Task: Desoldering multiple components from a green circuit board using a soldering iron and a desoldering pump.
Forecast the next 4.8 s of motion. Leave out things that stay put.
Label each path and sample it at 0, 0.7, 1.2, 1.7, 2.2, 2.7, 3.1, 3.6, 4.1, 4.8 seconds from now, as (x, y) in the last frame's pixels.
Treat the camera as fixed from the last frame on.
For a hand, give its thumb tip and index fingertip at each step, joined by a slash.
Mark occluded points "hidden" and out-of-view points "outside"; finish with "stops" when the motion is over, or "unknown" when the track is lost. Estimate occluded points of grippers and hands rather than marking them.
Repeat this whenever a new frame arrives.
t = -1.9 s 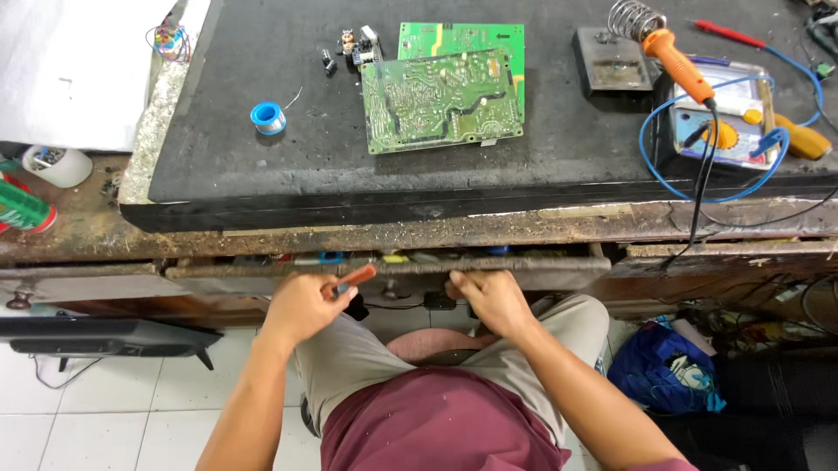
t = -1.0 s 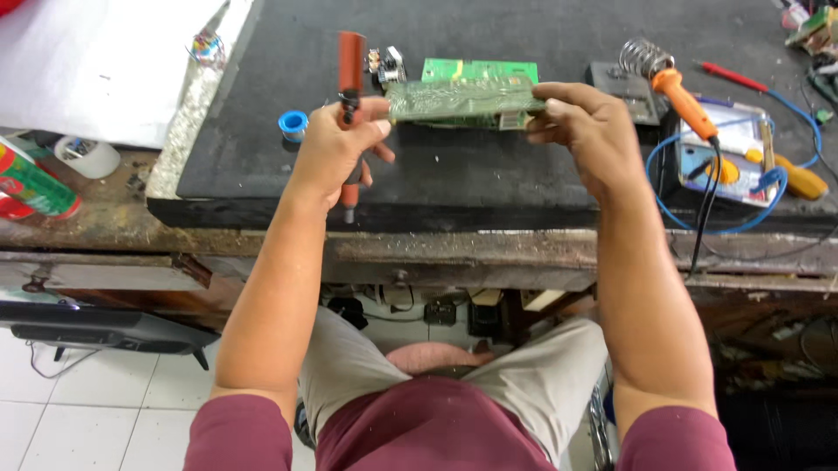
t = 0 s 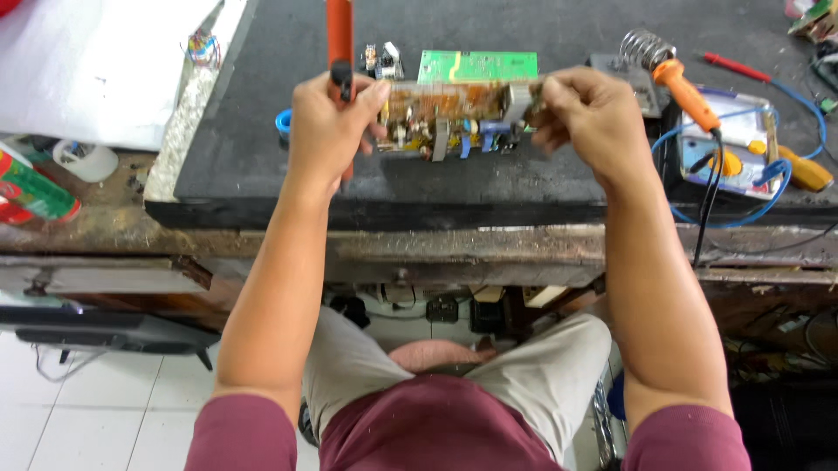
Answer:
red and black desoldering pump: (342, 86) (335, 88) (344, 90) (396, 150) stops
dark green circuit board: (457, 119) (466, 144) (474, 120) (472, 137) stops
orange soldering iron: (680, 88) (680, 88) (680, 88) (680, 88) (688, 101) (726, 143) (584, 166) (563, 164) (559, 162) (561, 150)
left hand: (385, 87)/(383, 101) (384, 92)/(370, 111) (383, 105)/(379, 112) (406, 177)/(392, 170) (403, 172)/(389, 166) (406, 175)/(387, 166) (402, 176)/(392, 161) stops
right hand: (548, 86)/(536, 96) (574, 106)/(558, 128) (575, 109)/(563, 117) (637, 126)/(645, 109) (684, 106)/(703, 111) (730, 143)/(736, 131) (584, 163)/(597, 160) (556, 163)/(574, 156) (548, 164)/(567, 154) (550, 154)/(567, 140)

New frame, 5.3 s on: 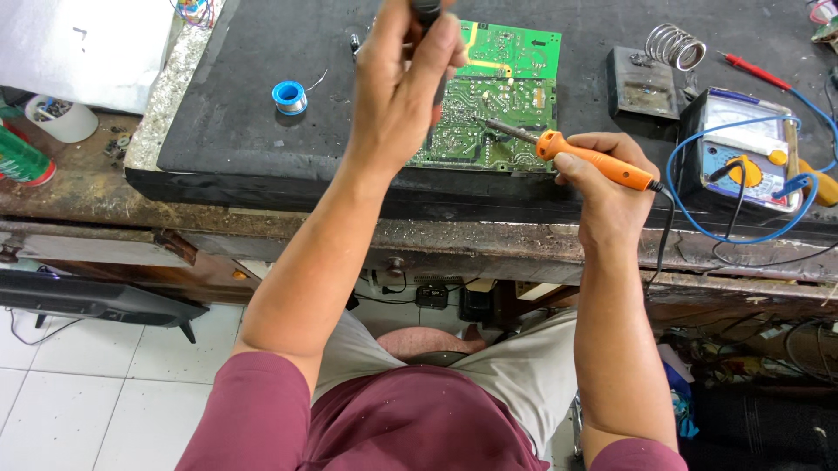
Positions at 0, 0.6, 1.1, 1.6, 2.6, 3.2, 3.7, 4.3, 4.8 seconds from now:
red and black desoldering pump: (432, 52) (463, 41) (468, 43) (502, 53) (395, 125) (441, 58) (447, 56) (439, 111) (423, 72)
orange soldering iron: (571, 153) (571, 155) (570, 160) (629, 167) (574, 159) (571, 150) (571, 153) (617, 153) (576, 154)
left hand: (450, 29)/(456, 25) (470, 3)/(478, 5) (482, 23)/(491, 8) (526, 80)/(524, 57) (380, 90)/(412, 101) (439, 23)/(442, 23) (451, 24)/(453, 21) (419, 109)/(463, 160) (431, 48)/(428, 34)
right hand: (560, 159)/(572, 147) (559, 162)/(571, 148) (559, 165)/(574, 153) (626, 173)/(642, 164) (567, 160)/(578, 149) (557, 155)/(569, 140) (558, 161)/(571, 143) (603, 158)/(624, 146) (566, 156)/(576, 147)

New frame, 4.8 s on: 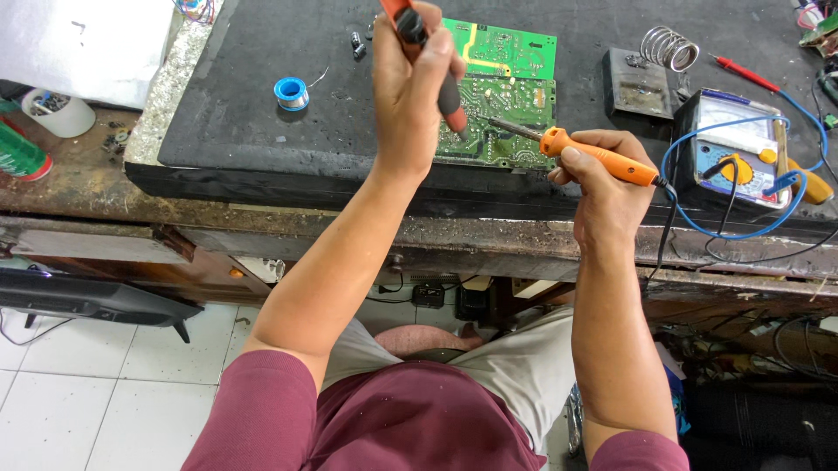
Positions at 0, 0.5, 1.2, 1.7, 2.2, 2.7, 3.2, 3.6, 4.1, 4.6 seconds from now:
red and black desoldering pump: (432, 65) (449, 56) (448, 51) (467, 48) (451, 65) (368, 105) (417, 63) (460, 86) (453, 37) (429, 55)
orange soldering iron: (576, 150) (578, 150) (578, 144) (578, 146) (679, 180) (594, 177) (593, 162) (581, 153) stops
left hand: (441, 42)/(438, 28) (446, 11)/(448, 8) (445, 7)/(445, 6) (476, 17)/(478, 1) (484, 78)/(486, 74) (273, 47)/(342, 69) (456, 81)/(449, 84) (461, 98)/(450, 97) (487, 36)/(474, 40) (460, 55)/(450, 48)
right hand: (567, 152)/(577, 143) (572, 151)/(577, 142) (571, 148)/(575, 139) (570, 153)/(574, 141) (684, 186)/(695, 183) (585, 180)/(602, 171) (588, 163)/(599, 156) (573, 153)/(580, 146) (564, 162)/(578, 143) (572, 155)/(584, 144)

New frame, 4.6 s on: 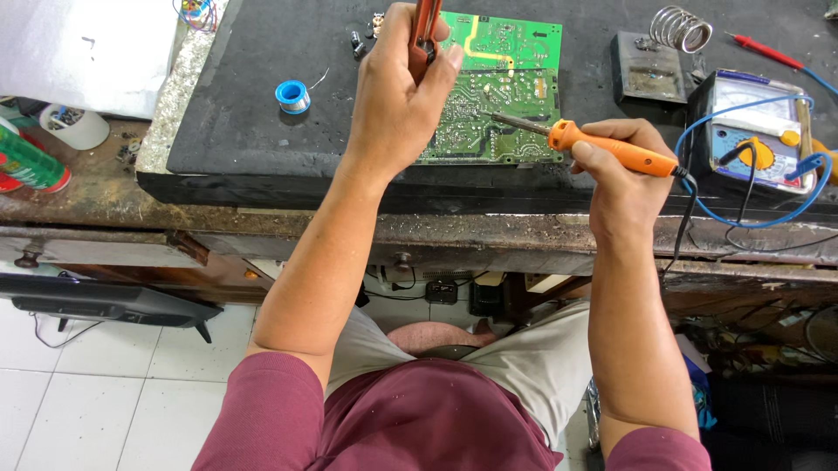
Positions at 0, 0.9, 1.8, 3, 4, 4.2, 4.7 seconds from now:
red and black desoldering pump: (422, 52) (405, 93) (405, 92) (380, 60) (447, 46) (449, 45) (459, 39)
left hand: (453, 51)/(442, 44) (420, 111)/(404, 98) (415, 112)/(402, 100) (372, 29)/(407, 73) (450, 9)/(452, 8) (457, 11)/(456, 9) (473, 23)/(472, 11)

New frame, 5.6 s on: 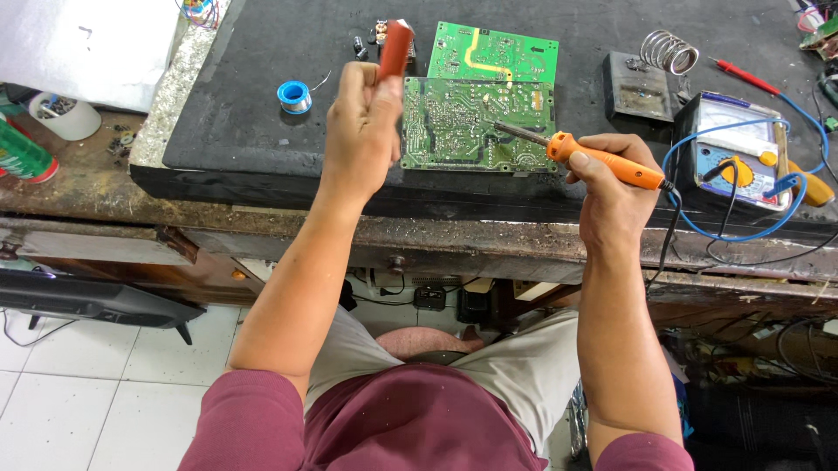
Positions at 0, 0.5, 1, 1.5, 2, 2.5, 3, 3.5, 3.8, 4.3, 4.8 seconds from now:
red and black desoldering pump: (386, 81) (404, 119) stops
left hand: (403, 87)/(398, 94) (430, 151)/(399, 109) stops
right hand: (576, 157)/(586, 147) (568, 155)/(586, 143) (561, 168)/(583, 150) (559, 176)/(580, 151) stops

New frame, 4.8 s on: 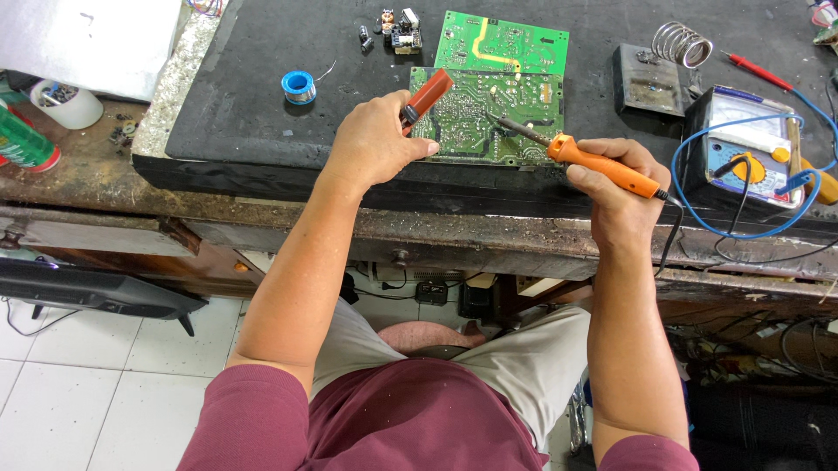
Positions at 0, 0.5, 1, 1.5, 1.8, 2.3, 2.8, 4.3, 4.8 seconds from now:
red and black desoldering pump: (411, 113) (411, 113) (410, 113) (400, 53) (447, 40) (481, 36) (476, 37) (406, 136) (395, 127)
orange soldering iron: (581, 157) (583, 157) (583, 156) (580, 159) (575, 162) (569, 168) (570, 166) (606, 143) (584, 143)
left hand: (435, 151)/(407, 100) (434, 149)/(407, 98) (432, 151)/(406, 101) (431, 64)/(414, 53) (468, 29)/(464, 12) (494, 15)/(494, 18) (488, 10)/(487, 11) (381, 109)/(431, 171) (420, 109)/(414, 109)
right hand: (572, 170)/(593, 148) (573, 169)/(594, 147) (574, 165)/(595, 144) (568, 172)/(584, 151) (561, 175)/(577, 153) (556, 179)/(569, 158) (555, 179)/(572, 157) (605, 144)/(612, 134) (577, 141)/(588, 128)

